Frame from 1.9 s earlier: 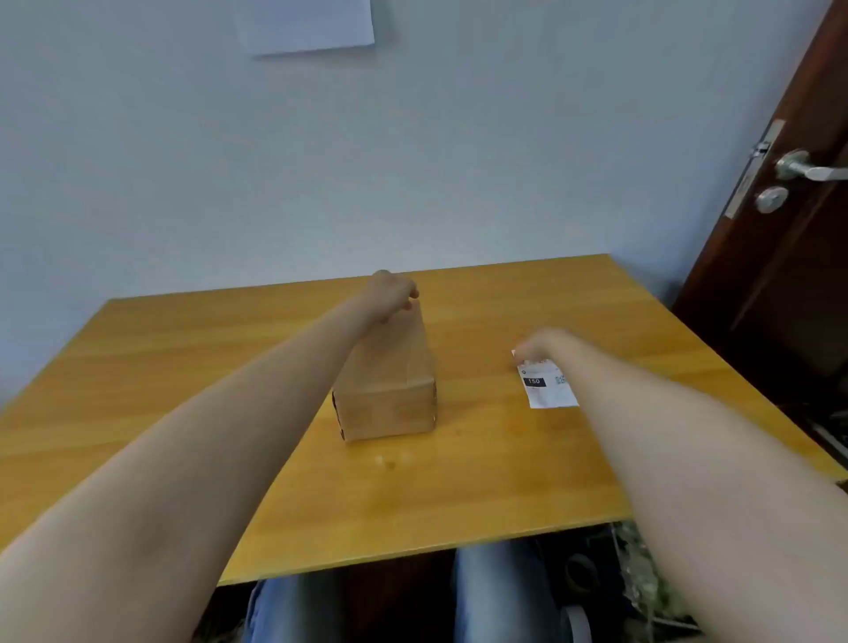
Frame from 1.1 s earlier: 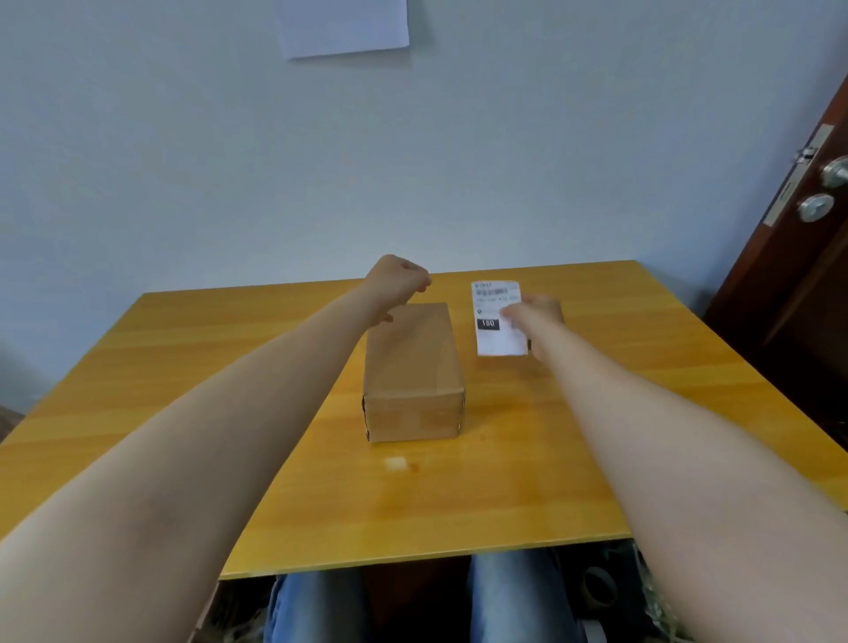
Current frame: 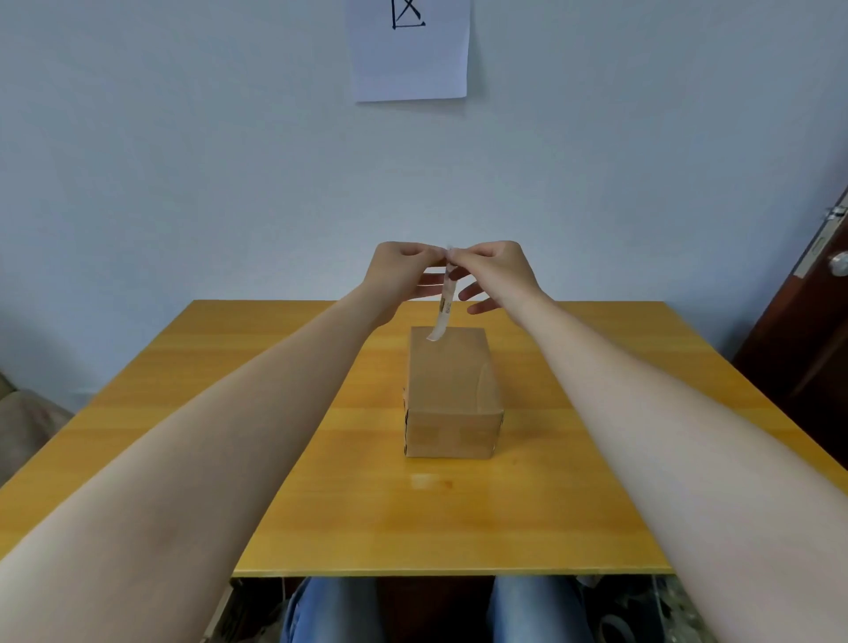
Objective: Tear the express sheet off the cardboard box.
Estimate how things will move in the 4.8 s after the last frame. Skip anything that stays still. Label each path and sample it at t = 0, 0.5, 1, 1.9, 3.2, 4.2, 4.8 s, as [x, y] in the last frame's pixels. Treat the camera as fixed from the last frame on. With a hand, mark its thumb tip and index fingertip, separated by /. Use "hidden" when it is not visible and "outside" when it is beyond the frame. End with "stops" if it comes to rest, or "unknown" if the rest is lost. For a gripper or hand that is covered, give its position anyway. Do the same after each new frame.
white printed express label: [445, 297] [457, 300] [466, 304] [473, 308] [483, 312] [474, 315] [461, 301]
left hand: [439, 257]/[448, 262] [463, 258]/[469, 265] [471, 257]/[478, 266] [472, 259]/[478, 271] [484, 266]/[490, 273] [484, 269]/[488, 276] [474, 266]/[474, 271]
right hand: [451, 250]/[449, 268] [471, 249]/[467, 266] [483, 255]/[478, 269] [482, 253]/[479, 269] [491, 256]/[489, 274] [486, 262]/[488, 274] [494, 268]/[487, 278]

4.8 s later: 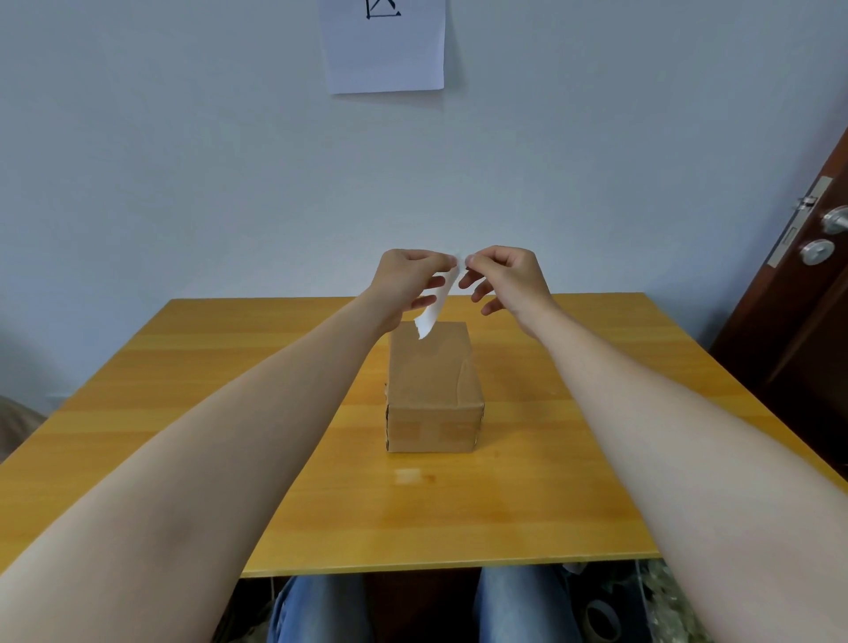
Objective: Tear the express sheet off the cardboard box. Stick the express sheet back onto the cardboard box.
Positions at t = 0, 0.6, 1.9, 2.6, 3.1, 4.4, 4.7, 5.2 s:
white printed express label: [440, 296] [464, 261] [536, 278] [571, 251] [496, 258] [436, 320] [438, 327] [434, 346]
white label backing paper: hidden [432, 297] [420, 269] [500, 354] [500, 354] [500, 354] [500, 354] hidden
left hand: [452, 260]/[453, 265] [424, 259]/[428, 265] [389, 270]/[399, 267] [516, 283]/[521, 281] [482, 271]/[479, 264] [420, 308]/[417, 290] [421, 326]/[416, 302] [421, 353]/[415, 326]
right hand: [472, 261]/[466, 272] [492, 264]/[483, 271] [575, 295]/[564, 289] [613, 269]/[596, 265] [515, 249]/[498, 258] [450, 317]/[454, 315] [451, 329]/[459, 319] [451, 353]/[453, 339]

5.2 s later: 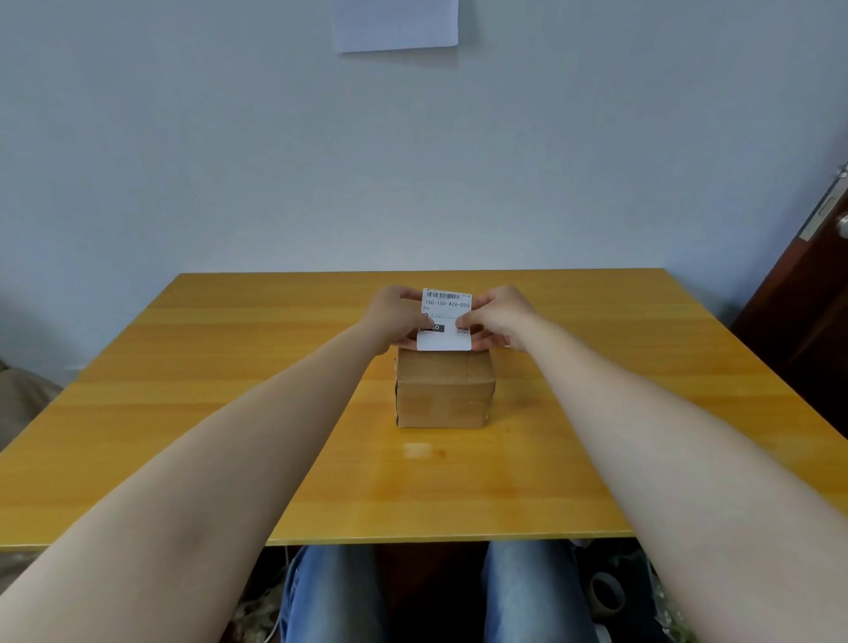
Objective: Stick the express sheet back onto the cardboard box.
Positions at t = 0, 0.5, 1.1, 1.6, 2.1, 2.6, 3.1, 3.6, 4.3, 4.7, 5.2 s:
left hand: [432, 328]/[425, 301] [424, 323]/[424, 315] [431, 328]/[416, 325] [431, 329]/[414, 327] [427, 331]/[410, 328] [429, 331]/[412, 329] [428, 331]/[410, 327] [445, 331]/[412, 324] [434, 329]/[407, 327] [437, 325]/[410, 330] [435, 314]/[417, 326]
right hand: [463, 329]/[465, 314] [465, 317]/[467, 309] [462, 331]/[472, 308] [462, 331]/[471, 309] [459, 332]/[467, 312] [461, 332]/[468, 312] [460, 333]/[467, 313] [441, 330]/[472, 322] [448, 336]/[468, 328] [435, 323]/[468, 323] [442, 315]/[465, 323]

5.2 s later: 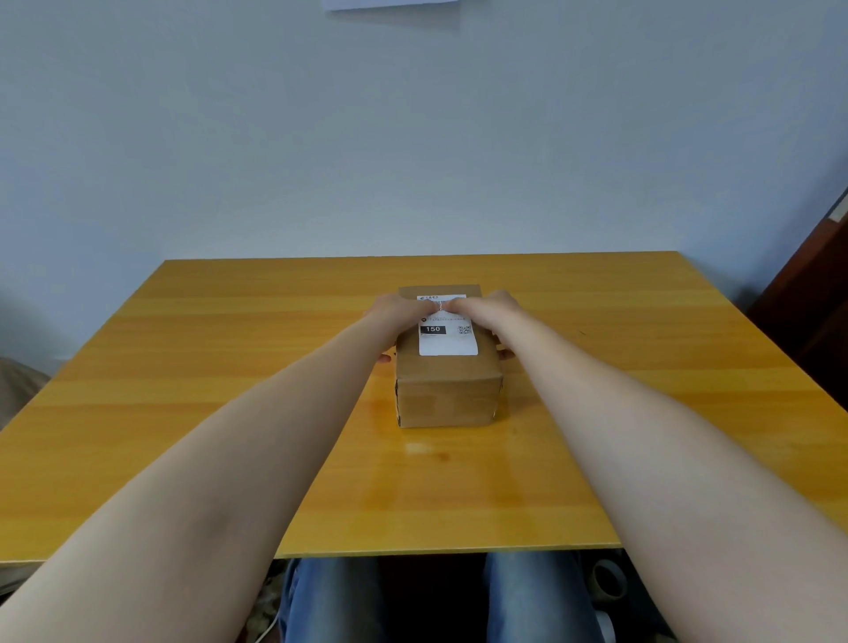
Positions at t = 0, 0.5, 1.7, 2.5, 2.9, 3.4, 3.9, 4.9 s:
left hand: [437, 306]/[416, 318] [444, 290]/[405, 314] [442, 307]/[414, 324] [440, 298]/[424, 318] [448, 316]/[420, 324] [450, 329]/[425, 327] [445, 341]/[430, 324] [453, 308]/[411, 320]
right hand: [444, 307]/[468, 314] [441, 293]/[472, 308] [442, 310]/[468, 324] [454, 292]/[464, 311] [448, 317]/[464, 311] [448, 329]/[466, 315] [452, 343]/[466, 319] [444, 310]/[474, 321]

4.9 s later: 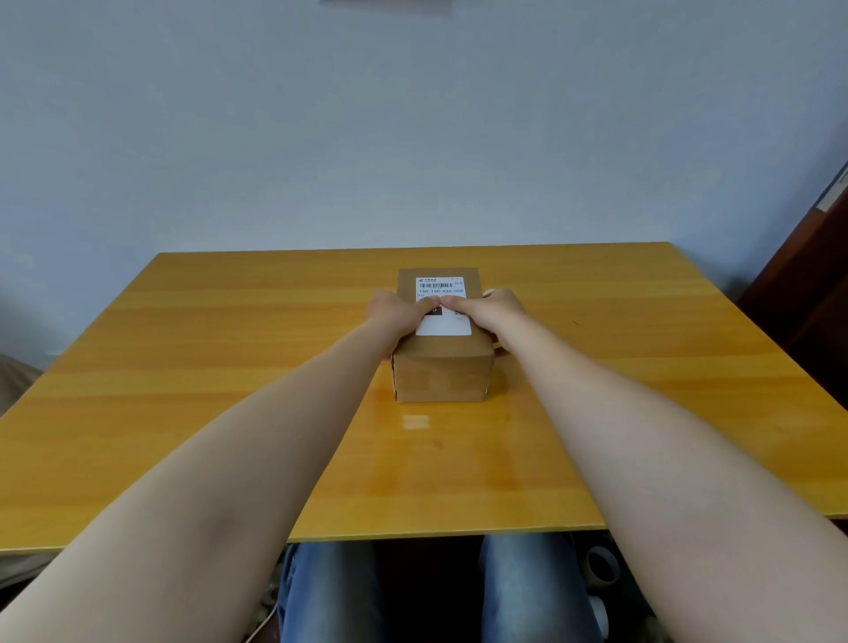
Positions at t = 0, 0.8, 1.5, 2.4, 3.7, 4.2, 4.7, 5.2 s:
left hand: [447, 297]/[405, 310] [427, 272]/[411, 302] [453, 290]/[410, 308] [436, 344]/[420, 327] [449, 288]/[417, 313] [424, 277]/[413, 309] [446, 316]/[406, 317] [436, 351]/[412, 321]
right hand: [438, 299]/[468, 310] [450, 275]/[473, 304] [438, 293]/[470, 312] [447, 344]/[468, 321] [437, 288]/[467, 313] [456, 282]/[476, 311] [442, 324]/[471, 319] [459, 362]/[465, 330]

